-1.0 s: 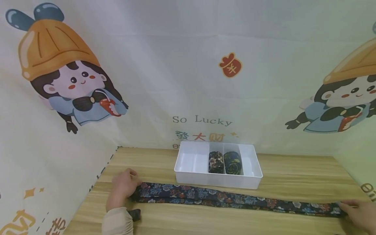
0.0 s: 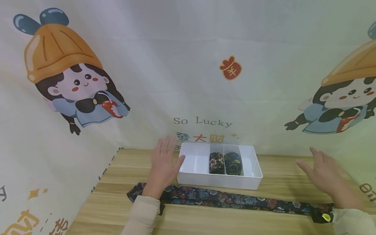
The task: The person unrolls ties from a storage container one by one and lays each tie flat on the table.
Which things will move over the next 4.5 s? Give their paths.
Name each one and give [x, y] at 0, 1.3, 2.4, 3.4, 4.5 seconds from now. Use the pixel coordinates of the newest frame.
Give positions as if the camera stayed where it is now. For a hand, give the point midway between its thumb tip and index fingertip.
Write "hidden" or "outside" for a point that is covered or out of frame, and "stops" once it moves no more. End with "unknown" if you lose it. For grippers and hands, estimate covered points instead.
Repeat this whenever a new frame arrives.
navy tie with green flowers: [233, 164] [233, 164] [232, 164] [233, 154] [231, 186]
left hand: [175, 144] [202, 154] [202, 154] unknown
right hand: [292, 150] [232, 152] [224, 160] [225, 148] [224, 176]

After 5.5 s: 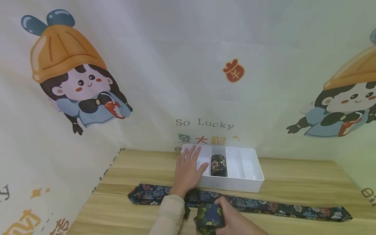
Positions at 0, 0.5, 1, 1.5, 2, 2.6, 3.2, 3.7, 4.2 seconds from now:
navy tie with green flowers: [210, 218] [210, 218] [205, 221] [208, 220] [209, 220] [216, 223] [223, 223] stops
left hand: [198, 152] [188, 157] [195, 186] [194, 210] [194, 215] [194, 221] stops
right hand: [207, 211] [201, 206] [196, 211] [201, 210] [204, 210] [209, 212] [227, 212] [232, 216] [230, 219]

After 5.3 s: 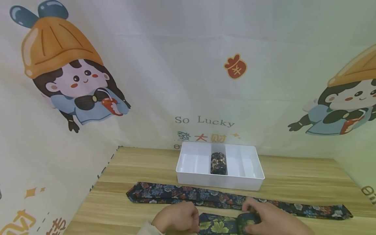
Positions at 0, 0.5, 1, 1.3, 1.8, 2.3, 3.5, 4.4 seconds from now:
navy tie with green flowers: [228, 224] [230, 224] [231, 224] [232, 224] [235, 224] [237, 225] [242, 226] [249, 226]
right hand: [234, 214] [239, 214] [244, 211] [247, 212] [251, 212] [258, 212] [266, 215] [283, 210]

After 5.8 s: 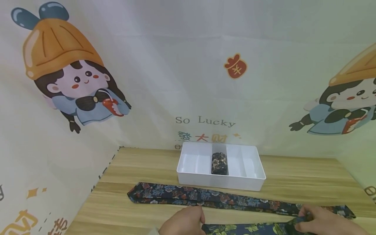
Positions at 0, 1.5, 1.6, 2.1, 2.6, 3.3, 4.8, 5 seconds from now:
navy tie with green flowers: [256, 229] [194, 221] [189, 222] [177, 221] [177, 221] [180, 222] [189, 222] [190, 222]
left hand: [200, 221] [146, 200] [141, 198] [130, 198] [131, 202] [144, 202] [147, 206] [147, 206]
right hand: [285, 214] [234, 207] [228, 207] [216, 208] [217, 208] [211, 214] [225, 210] [225, 209]

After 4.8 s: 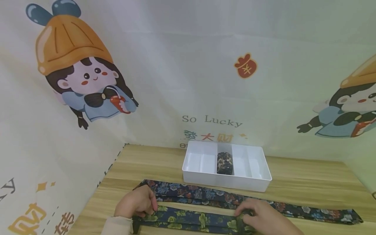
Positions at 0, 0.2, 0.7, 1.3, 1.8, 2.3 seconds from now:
navy tie with green flowers: [194, 221] [195, 221] [199, 221] [199, 222] [204, 223] [205, 223]
right hand: [230, 209] [230, 209] [243, 208] [249, 215] [256, 216] [265, 219]

